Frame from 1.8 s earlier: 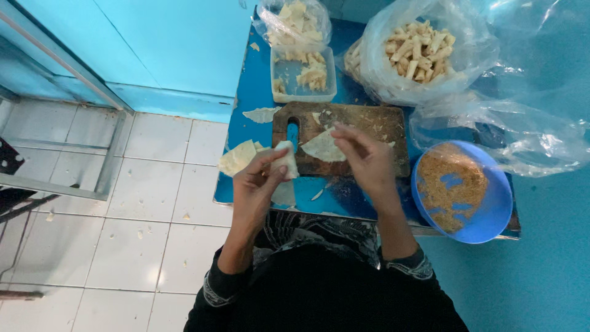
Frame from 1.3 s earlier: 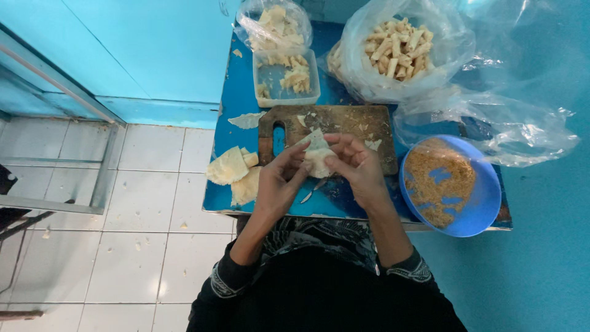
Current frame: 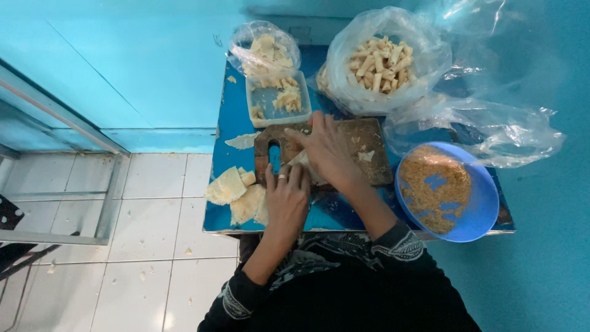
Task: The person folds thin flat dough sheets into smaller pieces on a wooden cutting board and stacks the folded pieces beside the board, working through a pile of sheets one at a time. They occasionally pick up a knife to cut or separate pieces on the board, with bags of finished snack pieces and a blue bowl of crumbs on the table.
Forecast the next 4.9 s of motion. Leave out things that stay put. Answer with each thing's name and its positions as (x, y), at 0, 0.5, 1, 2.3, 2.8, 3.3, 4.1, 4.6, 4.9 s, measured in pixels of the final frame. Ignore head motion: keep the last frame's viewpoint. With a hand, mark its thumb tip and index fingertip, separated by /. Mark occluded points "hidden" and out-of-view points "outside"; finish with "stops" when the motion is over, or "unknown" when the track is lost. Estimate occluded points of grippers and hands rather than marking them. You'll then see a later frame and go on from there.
left hand: (304, 186)/(302, 169) (300, 186)/(303, 165) (297, 185)/(299, 164) (295, 186)/(300, 164) (296, 187)/(300, 164) (297, 186)/(301, 163) (282, 183)/(294, 164) (283, 187)/(292, 172) (286, 186)/(296, 171)
right hand: (311, 148)/(287, 129) (314, 143)/(295, 130) (314, 145)/(295, 133) (315, 150)/(300, 138) (324, 162)/(313, 154) (334, 149)/(304, 134) (414, 176)/(395, 150) (317, 142)/(304, 120) (325, 148)/(324, 130)

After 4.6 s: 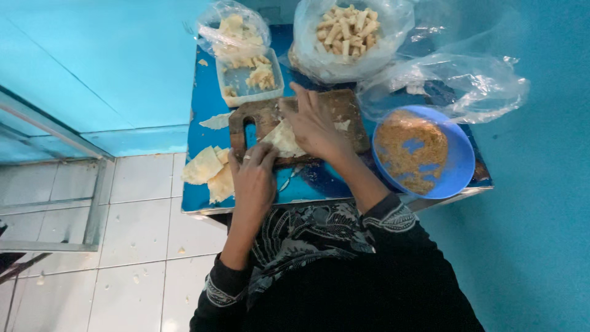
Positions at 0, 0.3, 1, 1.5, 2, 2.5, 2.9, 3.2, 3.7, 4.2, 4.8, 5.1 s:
left hand: (266, 168)/(274, 153) (269, 167)/(278, 151) (261, 155)/(257, 147) (263, 154)/(257, 149) (272, 152)/(267, 152) (277, 154)/(274, 151) (282, 155)/(284, 143) (276, 161)/(271, 157) (278, 162)/(282, 147) (290, 151)/(286, 141) (288, 151)/(287, 148) (289, 148)/(284, 143)
right hand: (298, 121)/(283, 100) (306, 127)/(304, 110) (404, 170)/(382, 133) (397, 167)/(397, 148) (292, 147)/(290, 131) (323, 157)/(314, 148) (316, 151)/(311, 144) (315, 150)/(311, 145) (315, 150)/(311, 144) (312, 151)/(308, 145) (302, 159)/(300, 150) (298, 144)/(301, 144)

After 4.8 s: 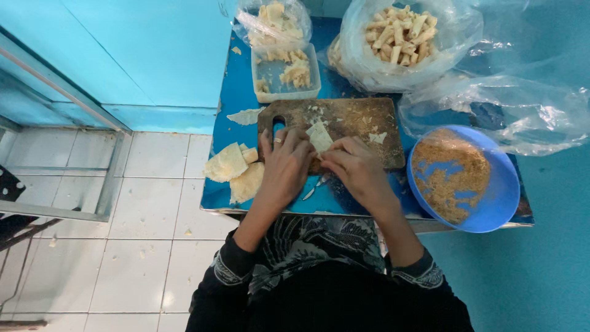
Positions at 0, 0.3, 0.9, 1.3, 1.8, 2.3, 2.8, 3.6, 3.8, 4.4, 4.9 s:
thin triangular dough sheet: (319, 139) (316, 137) (317, 135) (318, 136) (314, 137) (311, 138) (408, 34) hidden hidden hidden hidden
left hand: (311, 155)/(311, 151) (312, 152)/(308, 147) (312, 149)/(311, 141) (314, 152)/(310, 148) (309, 152)/(309, 145) (308, 155)/(294, 140) (305, 153)/(291, 142) (292, 153)/(286, 151) (298, 149)/(290, 147) (286, 149)/(290, 134) (308, 150)/(306, 140)
right hand: (325, 166)/(325, 156) (322, 149)/(326, 149) (325, 149)/(323, 146) (324, 153)/(323, 146) (323, 146)/(327, 141) (316, 126)/(329, 120) (413, 44)/(415, 23) (428, 205)/(435, 182) (437, 195)/(441, 184) (309, 148)/(309, 139) (332, 154)/(338, 150)

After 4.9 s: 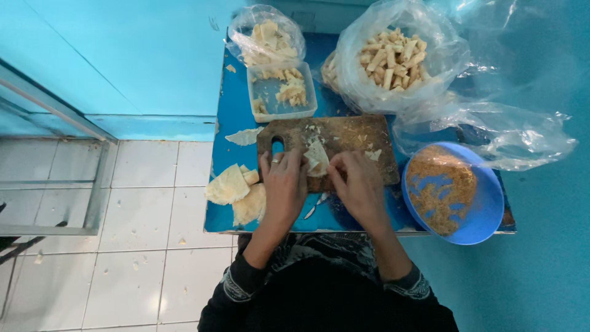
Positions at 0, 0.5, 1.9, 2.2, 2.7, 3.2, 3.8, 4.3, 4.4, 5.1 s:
thin triangular dough sheet: (316, 159) (314, 155) (315, 155) (316, 157) (313, 152) (317, 147) (318, 173) (299, 183) (292, 181) (298, 173)
left hand: (305, 165)/(304, 156) (301, 173)/(303, 164) (305, 156)/(300, 145) (303, 168)/(306, 157) (287, 159)/(288, 133) (264, 166)/(261, 156) (312, 181)/(312, 173) (285, 185)/(285, 179) (280, 183)/(277, 176) (292, 174)/(288, 171)
right hand: (328, 168)/(335, 164) (322, 169)/(319, 160) (319, 162)/(320, 153) (321, 162)/(324, 160) (320, 141)/(325, 137) (322, 150)/(330, 142) (323, 179)/(322, 175) (336, 208)/(338, 188) (439, 212)/(452, 197) (505, 220)/(510, 200)

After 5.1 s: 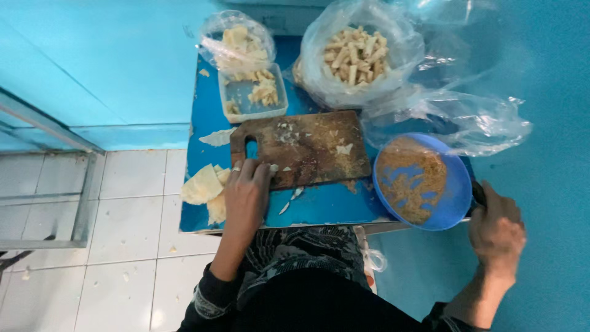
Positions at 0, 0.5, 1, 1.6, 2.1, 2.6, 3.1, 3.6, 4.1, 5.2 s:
thin triangular dough sheet: (252, 213) (252, 213) (252, 213) (252, 213) (252, 213) (252, 213) (252, 213) (252, 213) (251, 202) (280, 164)
black-handled knife: (478, 192) (475, 214) (340, 209) (309, 200) (358, 201) (480, 216) hidden hidden hidden hidden
left hand: (271, 173)/(266, 170) (282, 181)/(277, 169) (277, 176)/(273, 171) (275, 176)/(272, 170) (272, 178)/(267, 172) (340, 77)/(335, 65) (275, 127)/(271, 111) (199, 194)/(192, 187) (219, 199)/(212, 190) (271, 190)/(263, 175)
right hand: (484, 208)/(487, 187) (482, 249)/(476, 235) (354, 229)/(352, 205) (334, 232)/(331, 206) (390, 235)/(386, 209) (480, 241)/(495, 243) (455, 202)/(464, 187) (521, 206)/(535, 194) (259, 220)/(255, 205) (297, 176)/(290, 166)

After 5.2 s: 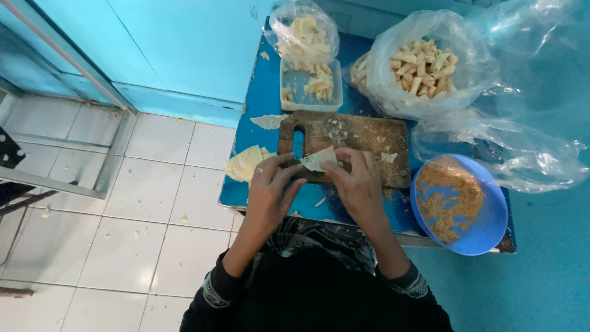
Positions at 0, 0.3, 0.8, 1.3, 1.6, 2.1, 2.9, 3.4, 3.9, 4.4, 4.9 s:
thin triangular dough sheet: (320, 160) (325, 164) (337, 182) (331, 183) (334, 188) (327, 167) (318, 163) (318, 167) (318, 167) (318, 166) (329, 168)
left hand: (303, 182)/(298, 166) (308, 176)/(303, 158) (326, 180)/(329, 155) (323, 199)/(323, 173) (327, 190)/(327, 170) (317, 176)/(314, 166) (314, 177)/(312, 169) (307, 174)/(303, 170) (306, 173)/(304, 168) (306, 175)/(300, 168) (317, 174)/(314, 164)
right hand: (329, 174)/(324, 163) (338, 165)/(338, 157) (344, 172)/(336, 164) (332, 191)/(336, 161) (345, 189)/(333, 161) (363, 153)/(351, 128) (329, 175)/(321, 146) (425, 208)/(434, 178) (418, 217)/(420, 197) (327, 172)/(330, 152) (354, 183)/(344, 169)

